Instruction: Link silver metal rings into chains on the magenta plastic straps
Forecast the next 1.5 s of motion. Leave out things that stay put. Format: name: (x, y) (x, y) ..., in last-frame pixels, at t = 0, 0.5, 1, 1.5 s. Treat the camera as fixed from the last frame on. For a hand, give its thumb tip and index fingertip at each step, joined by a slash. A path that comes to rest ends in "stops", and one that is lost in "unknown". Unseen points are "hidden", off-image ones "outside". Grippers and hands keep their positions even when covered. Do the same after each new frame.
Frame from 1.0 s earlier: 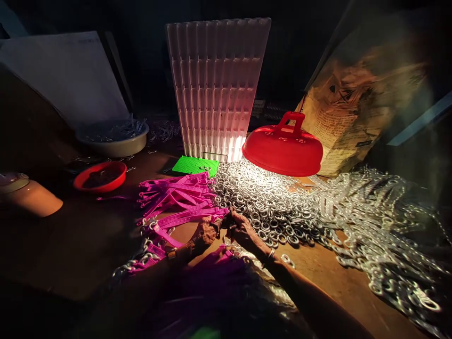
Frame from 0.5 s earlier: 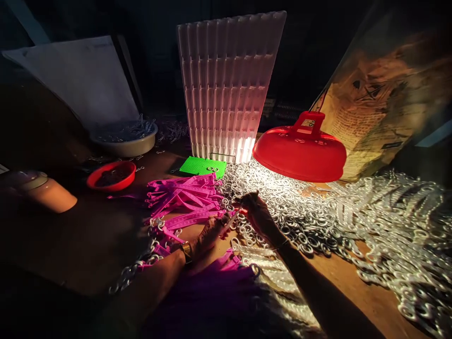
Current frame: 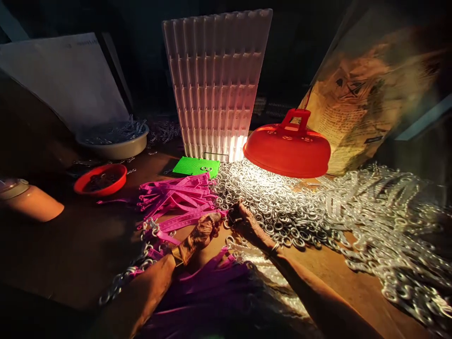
magenta plastic strap: (219, 219) (219, 218) (216, 216) (231, 303)
right hand: (233, 210)/(233, 214) (231, 220)/(234, 221) (225, 220)/(226, 218) unknown

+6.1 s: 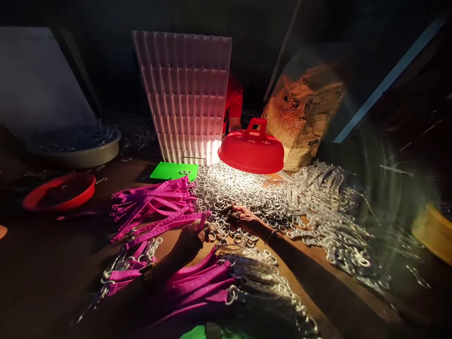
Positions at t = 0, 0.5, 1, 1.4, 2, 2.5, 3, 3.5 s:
magenta plastic strap: (202, 222) (210, 254) (204, 222) (205, 224) (203, 222) (202, 221) (211, 222) (212, 225)
silver metal ring: (229, 211) (223, 220) (217, 230) (215, 233) (211, 233) (208, 216) (221, 220) (219, 223)
left hand: (209, 228)/(210, 235) (218, 245)/(215, 251) (213, 232)/(208, 236) (215, 238)/(208, 243) unknown

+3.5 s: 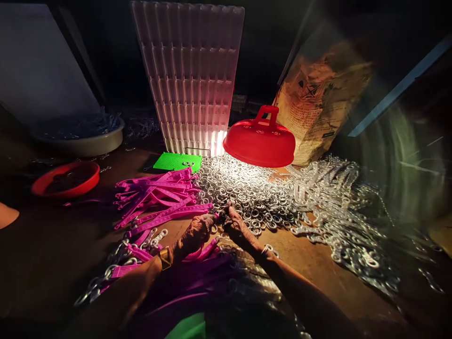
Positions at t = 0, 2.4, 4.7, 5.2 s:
magenta plastic strap: (214, 218) (213, 316) hidden hidden
magenta plastic strap: hidden hidden (181, 200) (209, 200)
silver metal ring: (222, 216) (230, 291) hidden hidden
left hand: (219, 218)/(213, 227) (229, 335)/outside (184, 206)/(186, 202) (209, 206)/(209, 195)
right hand: (223, 216)/(221, 216) outside/(214, 311) unknown

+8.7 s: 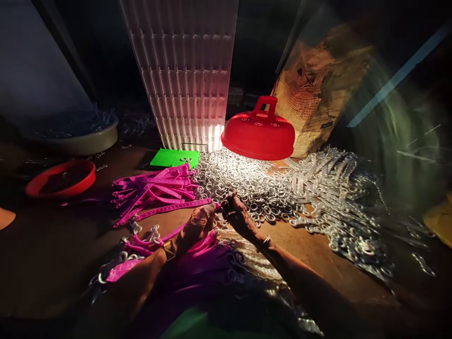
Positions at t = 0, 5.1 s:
right hand: (226, 202)/(224, 206) (237, 165)/(234, 174)

